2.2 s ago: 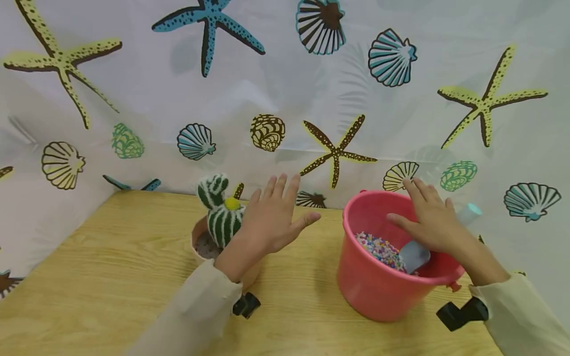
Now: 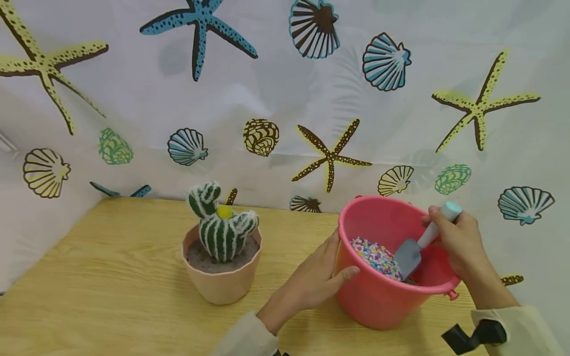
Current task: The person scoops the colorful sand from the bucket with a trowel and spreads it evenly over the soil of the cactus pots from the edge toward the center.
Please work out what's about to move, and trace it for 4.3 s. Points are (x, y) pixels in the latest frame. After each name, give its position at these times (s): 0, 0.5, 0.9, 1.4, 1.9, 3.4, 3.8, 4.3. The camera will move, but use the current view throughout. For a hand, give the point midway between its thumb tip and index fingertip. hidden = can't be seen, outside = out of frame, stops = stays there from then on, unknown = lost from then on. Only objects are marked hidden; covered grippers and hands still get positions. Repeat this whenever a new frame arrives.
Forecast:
light blue plastic trowel: (424, 240) (422, 234) (422, 235) (416, 234) (407, 233) (400, 234) (402, 230) (406, 226)
right hand: (400, 206) (401, 198) (407, 202) (400, 203) (392, 199) (400, 200) (406, 198) (414, 195)

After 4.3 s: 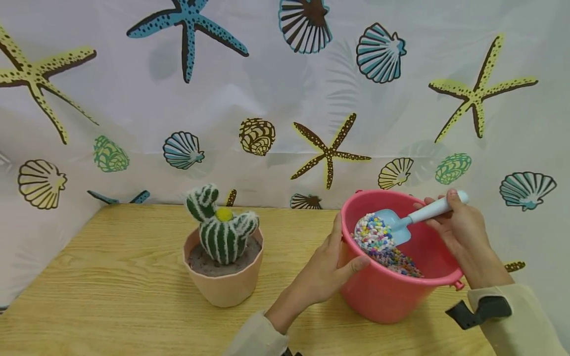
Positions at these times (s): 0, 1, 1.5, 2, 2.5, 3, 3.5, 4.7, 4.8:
light blue plastic trowel: (407, 221) (408, 218) (408, 221) (415, 214) (403, 208) (383, 203) (372, 202) (345, 201) (343, 201)
right hand: (415, 187) (416, 189) (417, 192) (427, 189) (416, 184) (398, 180) (386, 179) (362, 177) (359, 176)

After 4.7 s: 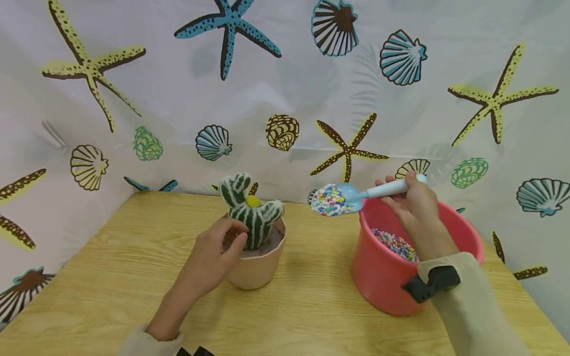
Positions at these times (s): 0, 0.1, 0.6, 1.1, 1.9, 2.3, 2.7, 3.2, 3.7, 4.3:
light blue plastic trowel: (365, 194) (363, 194) (350, 192) (342, 193) (327, 197) (318, 202) (314, 205) (309, 201) (315, 194) (308, 200)
left hand: (237, 228) (236, 227) (221, 216) (227, 225) stops
right hand: (382, 172) (379, 171) (369, 169) (359, 169) (341, 170) (333, 172) (325, 173) (311, 166) (311, 159) (303, 173)

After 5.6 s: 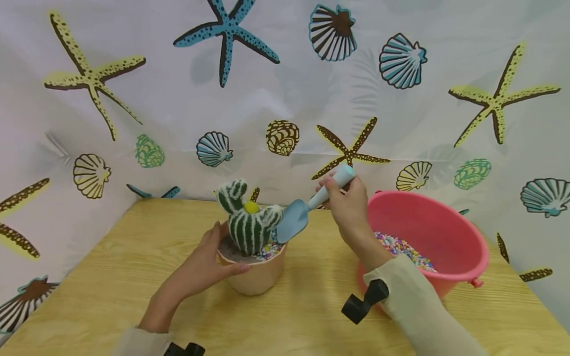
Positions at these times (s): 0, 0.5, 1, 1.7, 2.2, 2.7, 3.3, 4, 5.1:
light blue plastic trowel: (311, 205) (333, 201) (369, 185) (421, 182) (429, 201) (434, 214) (434, 219) (431, 220) (437, 218)
left hand: (226, 233) (224, 238) (223, 245) (251, 248) (273, 250) (298, 253) (315, 235) (331, 225) (353, 220)
right hand: (308, 176) (335, 167) (369, 149) (417, 142) (414, 157) (405, 167) (403, 175) (404, 182) (411, 190)

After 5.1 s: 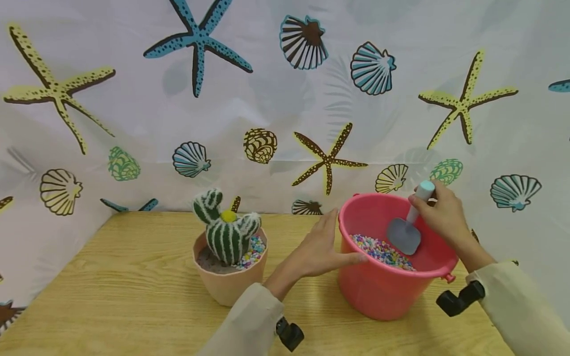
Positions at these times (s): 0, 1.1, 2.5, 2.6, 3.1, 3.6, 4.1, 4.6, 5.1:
light blue plastic trowel: (411, 219) (400, 214) (391, 225) (390, 226) (388, 230) (391, 229) (395, 222) (400, 221) (397, 227)
right hand: (387, 192) (382, 187) (382, 189) (382, 190) (378, 194) (382, 194) (395, 191) (401, 190) (390, 193)

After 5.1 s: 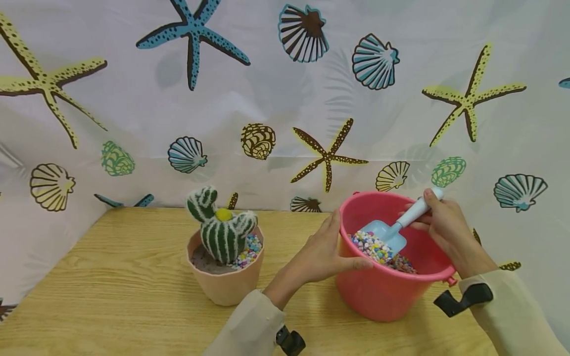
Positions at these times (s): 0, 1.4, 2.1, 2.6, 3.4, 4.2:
light blue plastic trowel: (397, 226) (400, 203) (380, 202) (363, 203) (339, 208) (319, 208)
left hand: (335, 226) (315, 227) (290, 227) (277, 231) (245, 243) (203, 237)
right hand: (391, 192) (406, 175) (388, 175) (373, 177) (349, 179) (330, 179)

